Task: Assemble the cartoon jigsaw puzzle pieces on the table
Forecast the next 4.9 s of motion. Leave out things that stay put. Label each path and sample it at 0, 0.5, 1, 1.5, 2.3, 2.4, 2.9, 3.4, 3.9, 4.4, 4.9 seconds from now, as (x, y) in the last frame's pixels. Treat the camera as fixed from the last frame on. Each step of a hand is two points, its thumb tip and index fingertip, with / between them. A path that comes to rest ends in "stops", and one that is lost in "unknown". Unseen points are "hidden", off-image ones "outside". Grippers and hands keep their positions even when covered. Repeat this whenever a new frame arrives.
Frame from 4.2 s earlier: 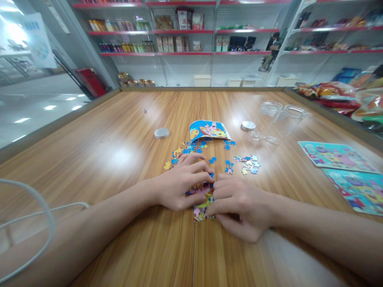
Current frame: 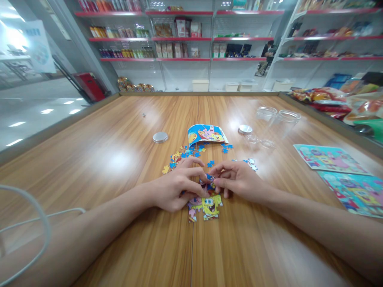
partly assembled cartoon puzzle section: (205, 204) (207, 204) (212, 205) (214, 206) (213, 206) (213, 206) (216, 206) (214, 205) (214, 207) (212, 209) (209, 209)
left hand: (191, 193)/(208, 201) (198, 188)/(211, 196) (202, 199)/(209, 186) (207, 203)/(208, 188) (205, 204)/(208, 183) (205, 204)/(209, 184) (208, 198)/(209, 183) (201, 181)/(202, 183) (202, 198)/(208, 197) (201, 213)/(208, 203) (203, 215)/(208, 204)
right hand: (211, 183)/(209, 178) (212, 182)/(212, 183) (212, 185)/(208, 185) (210, 185)/(202, 187) (209, 187)/(210, 188) (210, 186)/(211, 187) (212, 183)/(211, 182) (210, 189)/(209, 183) (215, 200)/(217, 200) (224, 207)/(215, 206) (222, 214)/(214, 214)

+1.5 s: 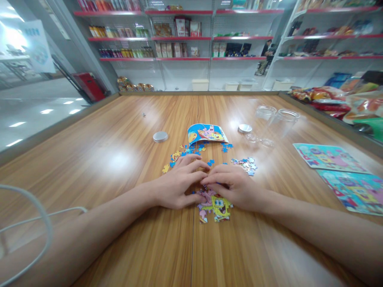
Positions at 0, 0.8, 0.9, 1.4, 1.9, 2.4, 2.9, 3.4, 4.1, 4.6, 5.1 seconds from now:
left hand: (207, 202)/(208, 187) (205, 202)/(208, 182) (205, 203)/(209, 183) (208, 196)/(209, 182) (202, 180)/(202, 182) (202, 197)/(208, 196) (201, 211)/(208, 202) (203, 214)/(208, 202) (204, 210)/(207, 200) (196, 201)/(207, 201) (197, 207)/(200, 204)
right hand: (210, 184)/(202, 186) (209, 186)/(210, 187) (210, 185)/(211, 186) (212, 182)/(211, 181) (210, 188)/(209, 182) (215, 199)/(217, 199) (224, 206)/(215, 204) (222, 212)/(214, 212) (215, 211)/(211, 209) (218, 210)/(214, 215) (217, 210)/(212, 215)

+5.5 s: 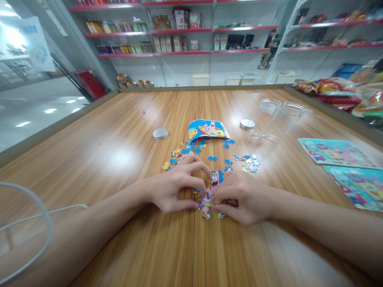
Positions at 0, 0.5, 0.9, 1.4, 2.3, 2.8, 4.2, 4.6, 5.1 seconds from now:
left hand: (200, 209)/(204, 201) (200, 211)/(206, 194) (198, 209)/(201, 205) (190, 197)/(202, 194) (190, 195)/(204, 202) (202, 206)/(210, 196) (205, 216)/(210, 196) stops
right hand: (220, 207)/(214, 212) (220, 206)/(220, 212) (220, 206)/(220, 211) (221, 206)/(219, 212) (220, 206)/(223, 212) (221, 187)/(218, 173) (224, 215)/(230, 201) (223, 216)/(228, 200) (218, 193)/(224, 193)

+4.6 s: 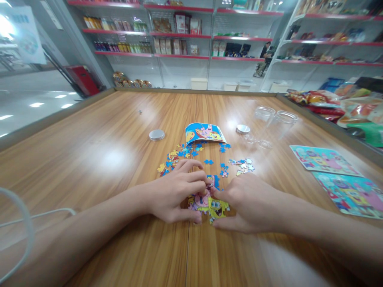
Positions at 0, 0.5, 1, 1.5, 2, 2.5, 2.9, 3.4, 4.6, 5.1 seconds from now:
red and blue puzzle piece: hidden hidden hidden hidden hidden hidden hidden (179, 160) (196, 179) (193, 178)
left hand: (202, 224)/(205, 200) (201, 223)/(205, 202) (195, 178)/(205, 168) (199, 196)/(211, 184) (200, 197)/(199, 194) (199, 193)/(198, 190) (166, 150)/(171, 150) (178, 164)/(180, 160) (194, 180)/(192, 180) (193, 180)/(191, 178)
right hand: (218, 221)/(223, 204) (213, 197)/(219, 197) (213, 188)/(217, 191) (214, 190)/(219, 193) (214, 188)/(217, 190) (213, 188)/(218, 191) stops

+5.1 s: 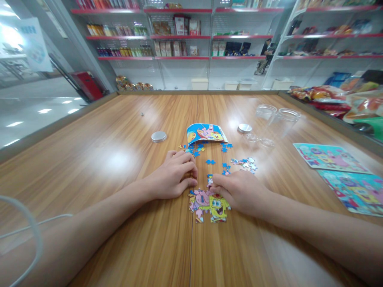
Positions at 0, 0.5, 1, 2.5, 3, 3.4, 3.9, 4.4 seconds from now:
red and blue puzzle piece: (195, 179) (195, 173) hidden (198, 181) (195, 196) (195, 199) (192, 195) (189, 196)
left hand: (196, 180)/(193, 179) (196, 175)/(193, 174) (195, 175)/(193, 177) (197, 184)/(196, 182) (192, 202)/(194, 205) (196, 201)/(195, 206) (190, 194)/(191, 200) (181, 194)/(185, 205)
right hand: (214, 188)/(221, 189) (214, 183)/(221, 185) (215, 184)/(221, 185) (217, 184)/(219, 184) (216, 185)/(221, 186) (216, 185)/(221, 188) (223, 194)/(211, 199) (224, 193)/(217, 201)

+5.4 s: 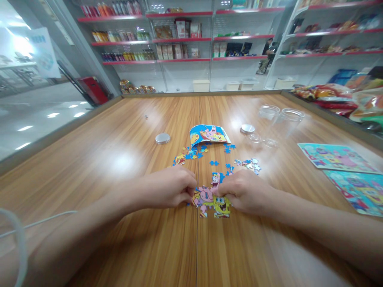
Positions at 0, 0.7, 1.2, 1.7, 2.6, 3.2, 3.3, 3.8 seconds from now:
pink and blue puzzle piece: hidden hidden hidden hidden (243, 163) (226, 174) stops
left hand: (190, 199)/(188, 202) (170, 142)/(168, 151) (178, 149)/(177, 153) (204, 204)/(221, 196) (202, 191)/(215, 189) (200, 186)/(216, 187) (200, 185)/(216, 184) (201, 195)/(216, 184)
right hand: (228, 192)/(215, 199) (224, 190)/(217, 195) (222, 192)/(220, 195) (243, 171)/(239, 165) (244, 161)/(247, 164) (231, 173)/(232, 172) stops

